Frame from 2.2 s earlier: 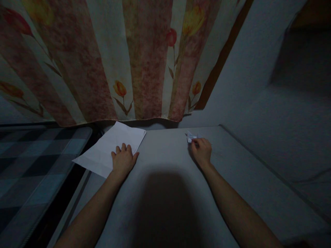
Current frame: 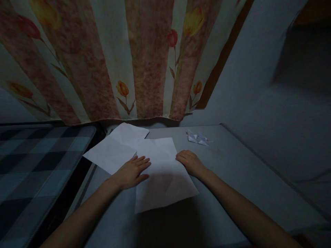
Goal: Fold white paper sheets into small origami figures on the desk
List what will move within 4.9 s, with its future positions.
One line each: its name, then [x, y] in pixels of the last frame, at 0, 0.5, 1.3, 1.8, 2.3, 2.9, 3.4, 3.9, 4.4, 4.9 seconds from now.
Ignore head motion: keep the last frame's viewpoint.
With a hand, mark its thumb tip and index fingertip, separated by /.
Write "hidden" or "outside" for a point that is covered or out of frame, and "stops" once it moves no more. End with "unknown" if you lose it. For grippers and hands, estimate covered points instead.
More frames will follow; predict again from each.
white paper sheet: [163, 172] [162, 163] [153, 131] [158, 153] [163, 176] [167, 171] [168, 155] [166, 155] [170, 156] [165, 156]
left hand: [146, 176]/[152, 164] [140, 175]/[151, 167] [149, 147]/[154, 153] [168, 195]/[171, 183] [143, 166]/[145, 153] [147, 168]/[148, 167] [156, 164]/[154, 149] [164, 168]/[162, 150] [161, 167]/[161, 152] [156, 173]/[165, 160]
right hand: [179, 161]/[176, 161] [182, 169]/[174, 164] [171, 151]/[188, 128] [173, 159]/[164, 156] [177, 168]/[173, 168] [185, 172]/[181, 166] [179, 160]/[183, 145] [169, 170]/[168, 149] [181, 170]/[180, 152] [177, 184]/[173, 160]

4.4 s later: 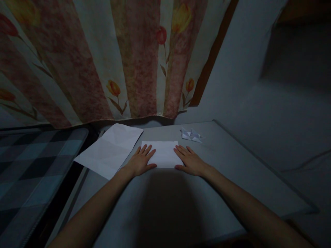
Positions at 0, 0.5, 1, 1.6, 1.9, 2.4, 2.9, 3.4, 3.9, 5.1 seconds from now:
white paper sheet: [163, 154] [159, 154] [155, 151] [157, 151] [157, 152] [157, 153] [157, 149] [157, 147] [153, 147] [154, 153]
left hand: [155, 166]/[155, 151] [151, 172]/[159, 159] [147, 165]/[153, 162] [148, 157]/[142, 142] [149, 159]/[153, 150] [150, 160]/[147, 149] [150, 162]/[139, 141] [149, 160]/[150, 160] [151, 159]/[152, 152] [139, 165]/[150, 157]
right hand: [175, 168]/[174, 150] [171, 181]/[167, 158] [178, 174]/[168, 148] [166, 157]/[171, 156] [164, 157]/[161, 144] [165, 156]/[163, 145] [169, 153]/[171, 135] [170, 154]/[170, 137] [164, 158]/[165, 158] [159, 164]/[159, 150]

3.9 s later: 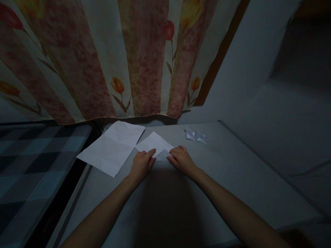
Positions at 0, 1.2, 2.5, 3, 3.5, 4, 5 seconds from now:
left hand: [155, 159]/[155, 152] [142, 165]/[154, 157] [161, 162]/[158, 150] [162, 156]/[158, 146] [161, 156]/[159, 145] [161, 156]/[159, 150] [157, 151]/[153, 138]
right hand: [167, 158]/[169, 158] [162, 164]/[163, 150] [168, 154]/[167, 148] [164, 145]/[162, 135] [167, 146]/[164, 143] [168, 152]/[166, 149] [168, 147]/[166, 142]

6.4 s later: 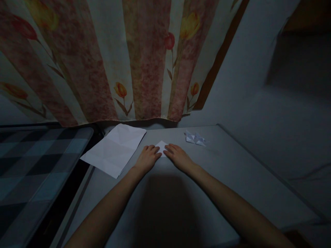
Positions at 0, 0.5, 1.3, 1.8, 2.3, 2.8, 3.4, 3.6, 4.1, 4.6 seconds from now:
white paper sheet: [162, 149] [163, 150] [167, 150] [163, 142] [163, 141] [165, 141] [169, 143] [171, 143] [160, 152] [161, 159]
left hand: [158, 156]/[161, 154] [154, 159]/[157, 156] [157, 157]/[160, 150] [164, 154]/[163, 142] [166, 159]/[160, 142] [166, 159]/[161, 143] [162, 158]/[162, 145] [163, 160]/[166, 148] [150, 150]/[150, 143] [149, 163]/[156, 160]
right hand: [169, 156]/[164, 152] [178, 159]/[170, 155] [176, 147]/[171, 146] [160, 150]/[163, 139] [160, 150]/[163, 140] [161, 149]/[163, 140] [164, 148]/[164, 143] [164, 148]/[165, 144] [169, 152]/[164, 146] [171, 161]/[165, 157]

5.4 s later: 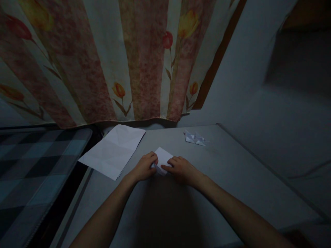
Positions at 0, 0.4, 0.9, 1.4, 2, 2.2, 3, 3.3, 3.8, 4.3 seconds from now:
white paper sheet: [162, 161] [164, 160] [163, 160] [162, 161] [160, 163] [159, 151] [161, 159] [162, 158] [161, 158] [160, 163]
left hand: [153, 169]/[157, 166] [158, 171]/[163, 163] [160, 164]/[162, 164] [154, 158]/[157, 155] [155, 158]/[155, 153] [151, 151]/[153, 151] [154, 160]/[159, 156] [154, 163]/[163, 154] [155, 160]/[154, 150] [147, 158]/[152, 159]
right hand: [172, 173]/[162, 167] [171, 171]/[167, 162] [169, 161]/[169, 159] [168, 155]/[168, 151] [168, 157]/[167, 155] [168, 151]/[166, 152] [164, 155]/[164, 151] [168, 152]/[167, 152] [166, 155]/[166, 147] [171, 160]/[165, 160]

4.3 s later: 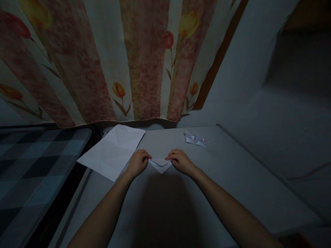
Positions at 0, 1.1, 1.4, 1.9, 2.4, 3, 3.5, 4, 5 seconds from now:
white paper sheet: [160, 164] [164, 154] [159, 154] [159, 153] [160, 157] [159, 156] [160, 157] stops
left hand: [147, 158]/[152, 159] [163, 164]/[160, 149] [166, 165]/[159, 153] [164, 164]/[157, 150] [154, 157]/[158, 151] [154, 160]/[158, 156] [154, 163]/[157, 158] [153, 157]/[153, 158] [155, 158]/[157, 153]
right hand: [171, 160]/[165, 161] [165, 155]/[168, 154] [160, 156]/[161, 152] [160, 158]/[162, 150] [169, 155]/[164, 151] [167, 160]/[163, 157] [166, 162]/[163, 157] [163, 157]/[164, 159] [164, 158]/[161, 153]

